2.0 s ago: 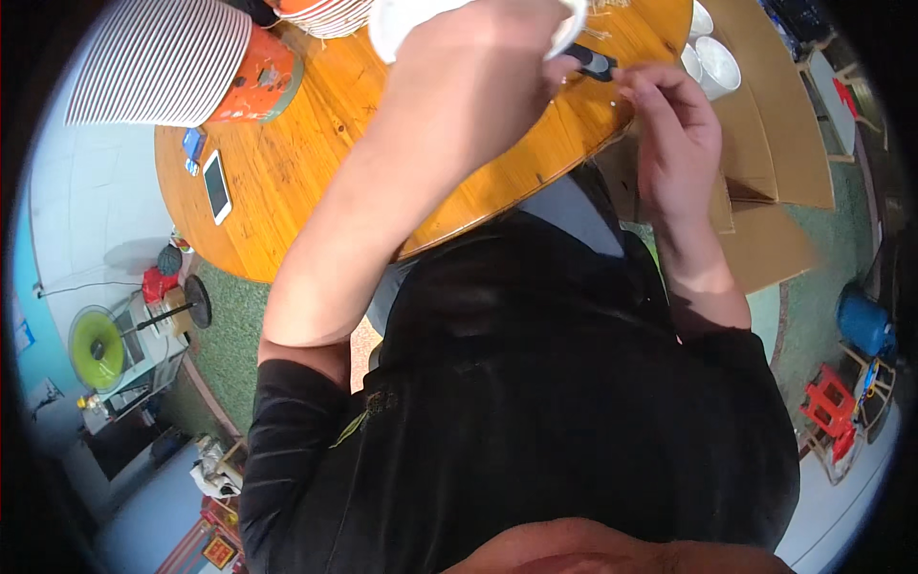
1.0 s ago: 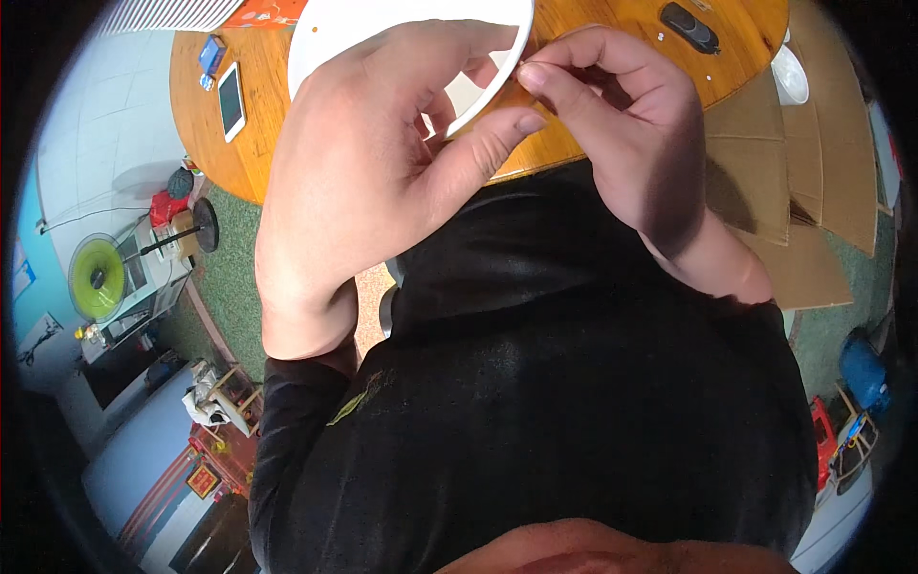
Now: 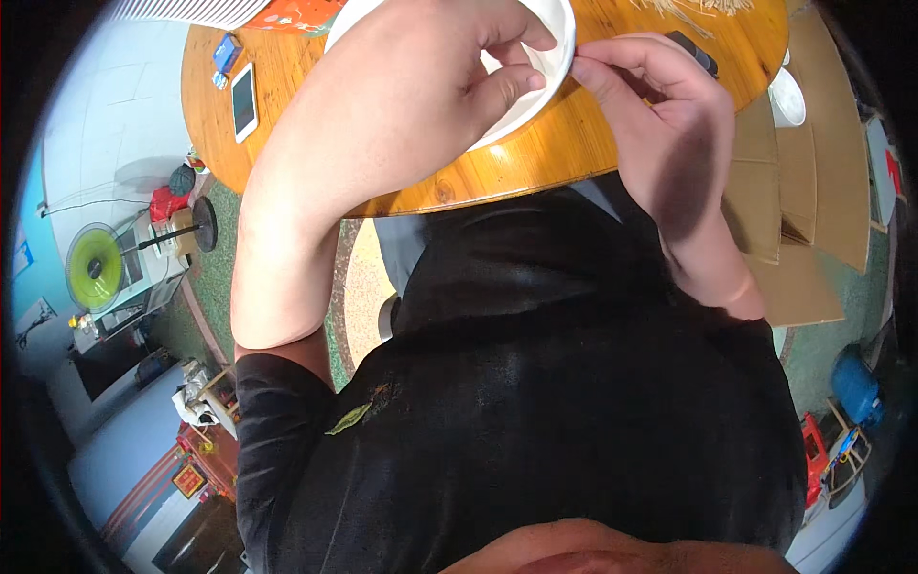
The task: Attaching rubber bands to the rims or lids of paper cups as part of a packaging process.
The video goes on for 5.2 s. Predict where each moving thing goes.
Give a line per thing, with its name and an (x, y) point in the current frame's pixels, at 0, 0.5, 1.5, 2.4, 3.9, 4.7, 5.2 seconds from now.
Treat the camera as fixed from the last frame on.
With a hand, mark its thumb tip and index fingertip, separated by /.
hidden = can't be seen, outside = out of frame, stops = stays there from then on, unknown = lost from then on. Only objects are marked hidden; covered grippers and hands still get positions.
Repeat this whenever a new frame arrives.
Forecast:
orange paper bucket with white interior: (459, 50) (459, 26) (489, 28) (475, 36) (446, 11) (466, 18) (489, 30)
piece of beige twine: (574, 52) (569, 49) (577, 85) (555, 74) (525, 90) (550, 63) (522, 53)
left hand: (534, 70)/(528, 54) (588, 103)/(599, 13) (593, 106)/(592, 94) (529, 58)/(562, 36) (488, 43)/(508, 28) (527, 53)/(544, 41) (519, 57)/(525, 29)
right hand: (580, 65)/(580, 56) (588, 59)/(585, 48) (579, 99)/(562, 89) (568, 94)/(560, 85) (536, 100)/(539, 95) (608, 59)/(598, 42) (572, 25)/outside

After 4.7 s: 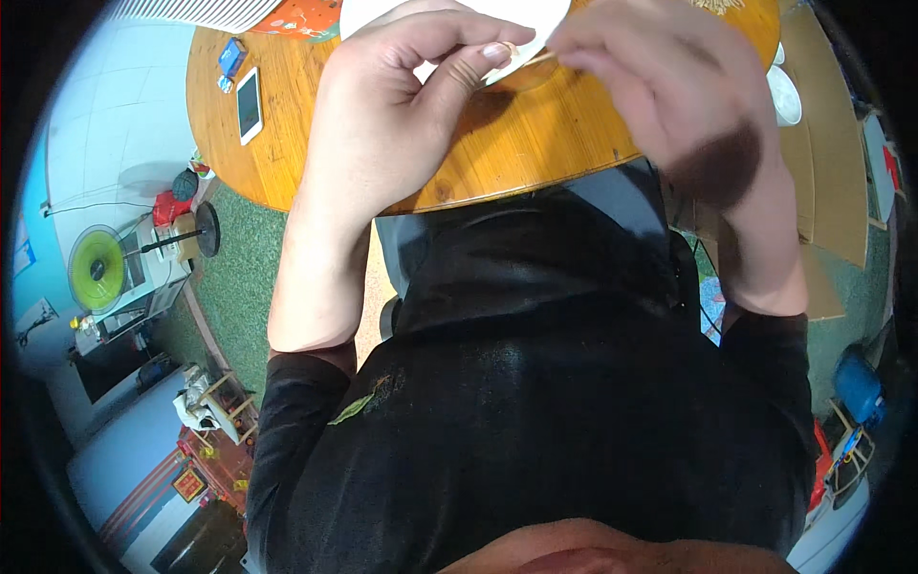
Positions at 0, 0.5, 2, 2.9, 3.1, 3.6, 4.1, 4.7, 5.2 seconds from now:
orange paper bucket with white interior: (459, 20) (477, 32) (466, 39) (464, 26) (473, 24) (528, 30) (480, 29) (402, 56) (397, 45)
piece of beige twine: (536, 59) (509, 49) (542, 45) (541, 34) (549, 33) (542, 36) (509, 36) (471, 104) (490, 68)
left hand: (515, 50)/(531, 39) (507, 55)/(513, 28) (511, 32)/(523, 30) (565, 66)/(546, 53) (559, 59)/(548, 51) (532, 39)/(513, 35) (485, 48)/(459, 48) (469, 136)/(463, 129) (459, 131)/(452, 119)
right hand: (593, 52)/(581, 35) (553, 19)/outside (542, 49)/(555, 38) (599, 55)/(577, 68) (569, 45)/(558, 52) (586, 36)/(591, 33) (571, 19)/(578, 25) (523, 6)/(518, 2) (482, 115)/(480, 99)

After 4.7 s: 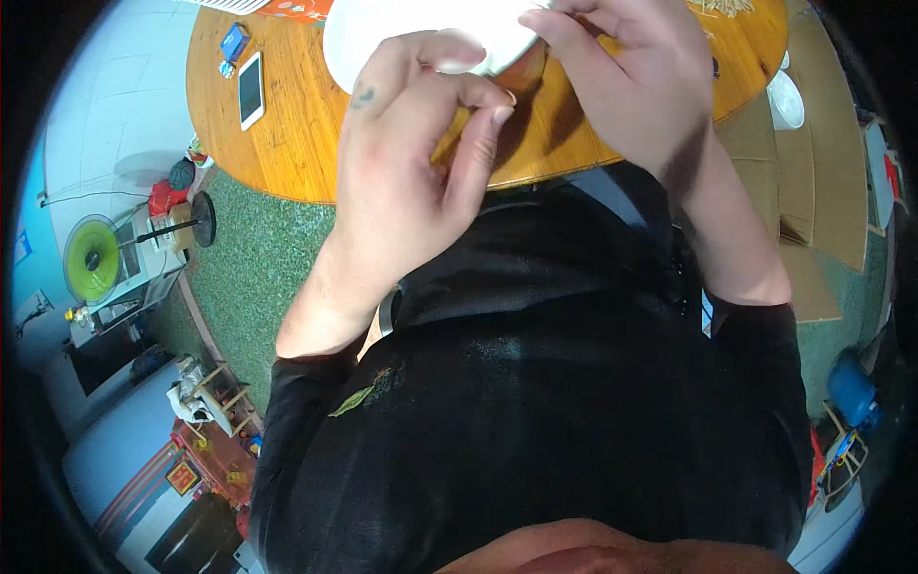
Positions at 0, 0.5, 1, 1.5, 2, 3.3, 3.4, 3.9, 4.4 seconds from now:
orange paper bucket with white interior: (438, 29) (432, 19) (441, 18) (448, 18) (425, 29) (415, 54) (417, 53) (390, 52) (394, 48)
piece of beige twine: (502, 79) (520, 48) (525, 37) (501, 10) (513, 5) (565, 24) (570, 20) (544, 12) (555, 23)
left hand: (495, 111)/(491, 104) (489, 104)/(482, 93) (497, 57)/(498, 19) (475, 9)/outside (486, 6)/outside (527, 66)/outside (531, 60)/outside (520, 53)/outside (512, 46)/outside
right hand: outside (509, 92)/(509, 76) (521, 87)/(516, 82) (522, 56)/(508, 41) (510, 26)/(494, 32) (558, 64)/(539, 55) (559, 61)/(539, 51) (487, 45)/(488, 37) (551, 38)/(544, 29)

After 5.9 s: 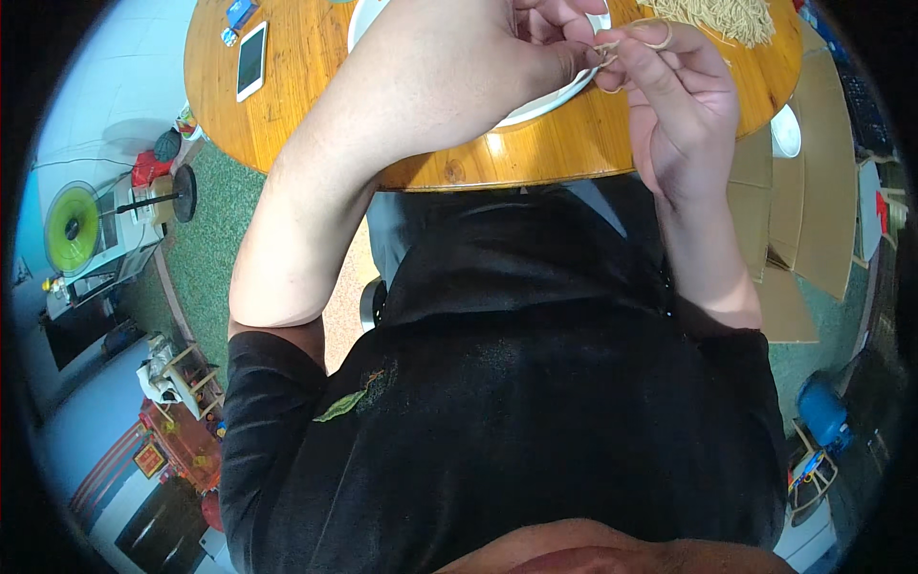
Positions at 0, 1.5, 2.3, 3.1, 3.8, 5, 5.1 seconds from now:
orange paper bucket with white interior: (488, 40) (482, 35) (492, 60) (468, 45) (497, 23) (372, 55) (353, 62)
piece of beige twine: (638, 43) (647, 90) (649, 134) (632, 160) (591, 95) (456, 143) (460, 140)
left hand: (580, 65)/(597, 22) (615, 71)/(635, 32) (602, 70)/(611, 69) (572, 57)/(561, 47) (518, 146)/(540, 119) (318, 127)/(320, 104) (328, 177)/(301, 118)
right hand: (643, 56)/(639, 32) (612, 69)/(630, 72) (601, 101)/(610, 101) (603, 147)/(638, 162) (611, 105)/(624, 45) (492, 167)/(496, 150) (490, 175)/(498, 165)

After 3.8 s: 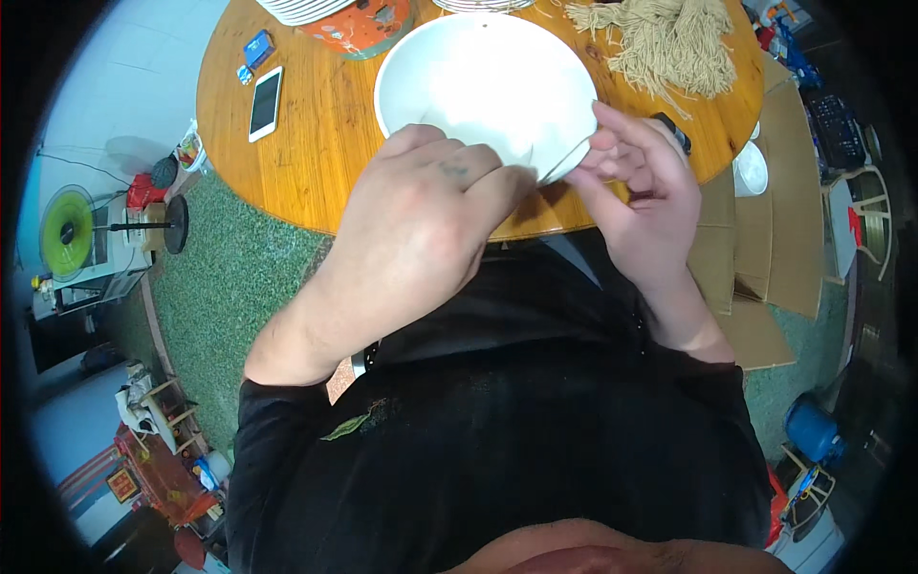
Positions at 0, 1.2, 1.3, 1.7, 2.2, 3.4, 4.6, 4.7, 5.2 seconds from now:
orange paper bucket with white interior: (485, 98) (379, 121) (365, 127) (369, 128) (363, 153) (359, 159) (358, 155) (358, 159) (358, 167)
piece of beige twine: (562, 161) (445, 202) (448, 200) (458, 215) (457, 259) (445, 137) (417, 169) (411, 167) (440, 169)
left hand: (499, 207)/(518, 183) (329, 181)/(330, 159) (337, 226)/(315, 171) (407, 222)/(374, 164) (360, 284)/(337, 178) (457, 228)/(425, 176) (380, 171)/(401, 159) (377, 172)/(394, 161) (416, 253)/(392, 191)
right hand: (579, 168)/(592, 114) (475, 225)/(480, 210) (474, 233)/(481, 223) (534, 251)/(523, 246) (567, 303)/(574, 310) (524, 140)/(493, 106) (423, 183)/(404, 153) (417, 183)/(399, 152) (452, 161)/(460, 160)

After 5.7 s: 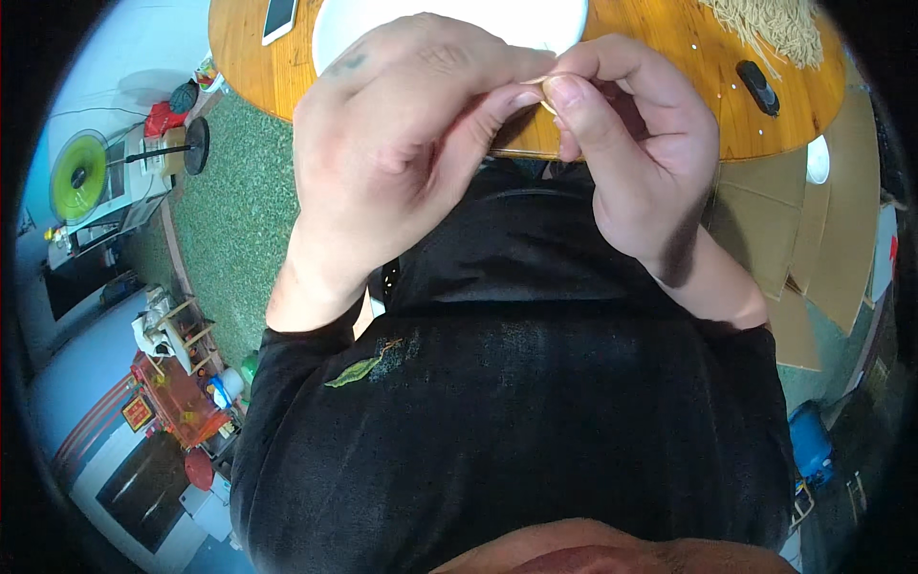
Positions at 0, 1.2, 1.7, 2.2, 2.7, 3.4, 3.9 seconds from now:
orange paper bucket with white interior: (452, 22) (451, 34) (432, 37) (438, 32) (453, 38) (450, 14) (466, 18)
piece of beige twine: (542, 86) (570, 49) (543, 83) (555, 80) (563, 58) (575, 29) (575, 20)
left hand: (525, 93)/(528, 55) (525, 124)/(537, 47) (488, 94)/(509, 45) (505, 84)/(512, 46) (493, 65)/(504, 55) (501, 76)/(497, 80) (493, 43)/(488, 46)
right hand: (564, 93)/(553, 78) (581, 74)/(578, 56) (539, 88)/(557, 70) (543, 83)/(564, 63) (529, 84)/(538, 73) (555, 98)/(563, 69) (587, 50)/(616, 34)

